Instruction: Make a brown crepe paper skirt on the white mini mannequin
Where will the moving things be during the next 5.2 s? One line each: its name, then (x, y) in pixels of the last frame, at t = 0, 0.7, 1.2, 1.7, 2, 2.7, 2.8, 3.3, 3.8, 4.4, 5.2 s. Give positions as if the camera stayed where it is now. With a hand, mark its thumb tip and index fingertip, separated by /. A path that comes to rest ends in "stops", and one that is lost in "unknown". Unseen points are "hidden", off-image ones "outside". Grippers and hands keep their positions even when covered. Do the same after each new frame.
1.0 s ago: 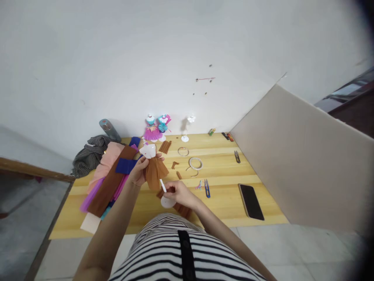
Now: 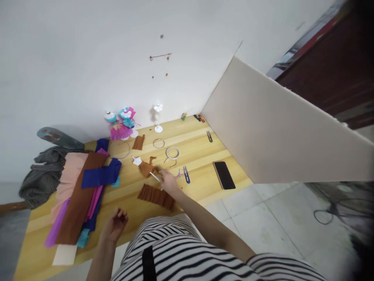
white tape roll: (172, 153) (172, 153) (164, 169) (173, 172) (172, 172) (178, 168) (178, 168) (172, 166) (174, 170) (170, 171) (166, 180)
left hand: (123, 209)/(119, 210) (126, 189)/(128, 206) (149, 180)/(147, 175) (161, 192)/(161, 198) (161, 196)/(160, 199) (168, 192)/(167, 191) (168, 192)/(166, 190) (154, 179)/(152, 174) (173, 172)/(168, 183) (162, 176)/(171, 174) (159, 191)/(154, 198)
right hand: (162, 178)/(161, 174) (177, 157)/(174, 156) (178, 172)/(174, 171) (186, 188)/(183, 182) (184, 186)/(181, 180) (188, 181)/(188, 176) (187, 181)/(187, 175) (175, 188)/(176, 184) (171, 192)/(170, 190) (169, 192)/(166, 189) (179, 198)/(171, 198)

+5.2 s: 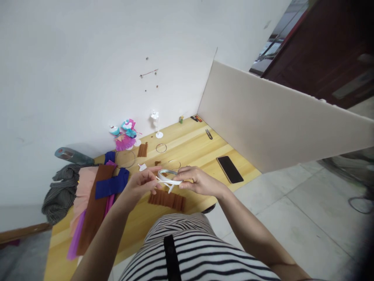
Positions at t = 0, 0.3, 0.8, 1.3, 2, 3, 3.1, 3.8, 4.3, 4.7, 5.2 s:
white tape roll: (168, 177) (172, 180) (144, 166) (158, 165) (165, 159) (170, 158) (171, 157) (173, 158) (173, 157) (165, 155) (178, 175)
blue thread snips: hidden (194, 175) (193, 176) (190, 169) (169, 175) (180, 179) (178, 180) (176, 177) (175, 176) (180, 181) (192, 173)
left hand: (160, 183)/(157, 189) (161, 183)/(158, 188) (131, 177)/(128, 181) (147, 176)/(146, 180) (160, 172)/(157, 175) (160, 171)/(158, 176) (161, 171)/(159, 175) (164, 171)/(162, 177) (166, 172)/(164, 177) (162, 165)/(159, 168) (171, 178)/(166, 182)
right hand: (178, 186)/(172, 189) (181, 184)/(174, 181) (191, 169)/(193, 166) (190, 165)/(188, 167) (172, 173)/(167, 177) (179, 173)/(175, 182) (176, 173)/(171, 183) (173, 171)/(170, 179) (173, 170)/(172, 179) (177, 173)/(175, 181) (186, 178)/(186, 177)

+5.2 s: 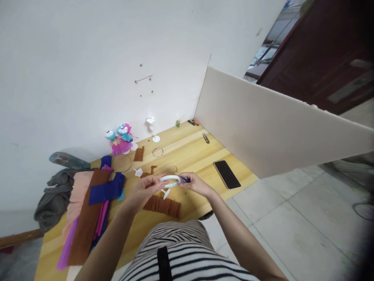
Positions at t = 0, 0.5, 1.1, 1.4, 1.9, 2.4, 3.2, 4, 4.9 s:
white tape roll: (170, 181) (195, 168) (192, 172) (191, 174) hidden hidden hidden hidden hidden
blue thread snips: (185, 180) (192, 174) (194, 175) (192, 175) (171, 184) (168, 187) (160, 191) stops
small piece of white tape: hidden hidden (149, 185) (151, 189) (149, 191) (154, 190) (150, 193) stops
left hand: (162, 185)/(157, 189) (154, 175)/(151, 178) (149, 185)/(148, 189) (148, 187)/(147, 191) (144, 192)/(144, 195) (151, 193)/(147, 196) (147, 196)/(143, 199) stops
right hand: (179, 184)/(179, 183) (191, 177)/(190, 176) (191, 177)/(192, 174) (188, 175)/(189, 173) (172, 188)/(172, 188) (172, 189)/(171, 197) (160, 192)/(162, 201) stops

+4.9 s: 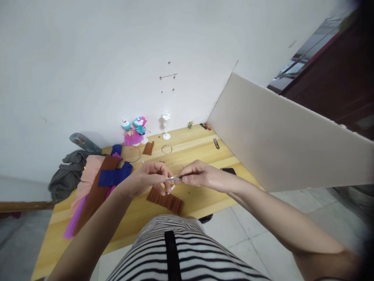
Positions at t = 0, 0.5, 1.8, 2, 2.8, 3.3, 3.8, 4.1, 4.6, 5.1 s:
blue thread snips: (181, 179) (181, 177) (168, 175) (168, 174) (173, 168) (172, 167) (165, 172) (166, 168) (172, 165) (167, 170)
small piece of white tape: (171, 179) (169, 177) (158, 170) (158, 170) (154, 168) (152, 168) (150, 168) (151, 168) (153, 168) (154, 168)
left hand: (169, 180)/(165, 182) (161, 178)/(168, 162) (158, 172)/(154, 157) (158, 173)/(156, 158) (153, 173)/(152, 159) (147, 174)/(146, 162) (148, 165)/(146, 158) (153, 168)/(149, 158) (154, 169)/(148, 155) (153, 167)/(142, 154)
right hand: (182, 181)/(182, 188) (180, 180)/(185, 189) (166, 174)/(162, 178) (166, 174)/(162, 178) (170, 170)/(167, 176) (171, 168)/(167, 171) (163, 174)/(157, 174) (163, 175)/(160, 167) (166, 168)/(163, 163) (165, 173)/(162, 163)

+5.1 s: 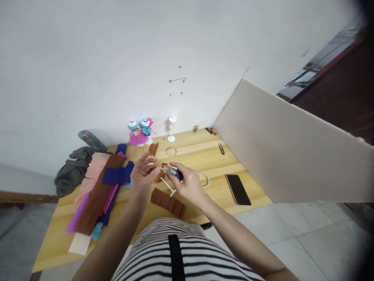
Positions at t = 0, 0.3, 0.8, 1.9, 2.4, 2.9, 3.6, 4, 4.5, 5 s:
white mini mannequin with brown skirt: (158, 176) (158, 176) (158, 176) (158, 176) (157, 174) (156, 167) (148, 169) (158, 175) (158, 182) (161, 190)
blue thread snips: (174, 172) (176, 178) (192, 165) stops
small piece of white tape: (162, 169) (151, 162) hidden (159, 174) (162, 180) (158, 190) (165, 203) (168, 188) (163, 207) (170, 165)
left hand: (160, 168)/(150, 154) (157, 165)/(148, 152) (158, 173)/(148, 161) (159, 172)/(150, 163) (134, 172)/(123, 165) (126, 173)/(118, 170) (123, 140)/(141, 143) (132, 137)/(157, 130) (131, 135)/(163, 134) (130, 137)/(167, 131)
right hand: (171, 175)/(169, 165) (173, 179)/(169, 170) (188, 164)/(190, 162) (162, 174)/(164, 178) (159, 181)/(159, 179) (159, 189)/(161, 190) (172, 201)/(173, 206) (176, 187)/(181, 193) (172, 201)/(178, 210) (180, 165)/(180, 175)

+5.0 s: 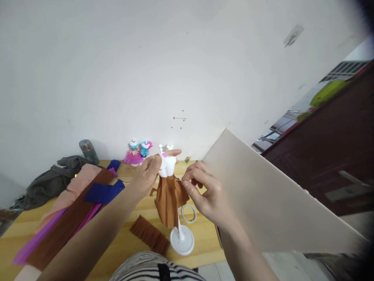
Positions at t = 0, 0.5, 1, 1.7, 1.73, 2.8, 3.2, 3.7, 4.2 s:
white mini mannequin with brown skirt: (169, 198) (172, 200) (172, 200) (167, 198) (166, 198) (167, 197) (166, 201) (164, 204) (167, 201)
small piece of white tape: (179, 180) (176, 182) (175, 181) (172, 181) (172, 181) (171, 181) hidden hidden hidden
left hand: (158, 154)/(178, 156) (159, 157)/(181, 162) (161, 161)/(182, 161) (161, 160)/(178, 155) (161, 160)/(178, 155) (162, 163)/(178, 157) (155, 165)/(176, 162) (151, 169)/(175, 165) (157, 171)/(175, 169)
right hand: (186, 181)/(185, 189) (184, 179)/(182, 188) (183, 179)/(179, 187) (179, 181)/(175, 188) (179, 181)/(175, 188) (178, 186)/(173, 183) (180, 183)/(175, 187) (179, 185)/(175, 189) (178, 184)/(174, 185)

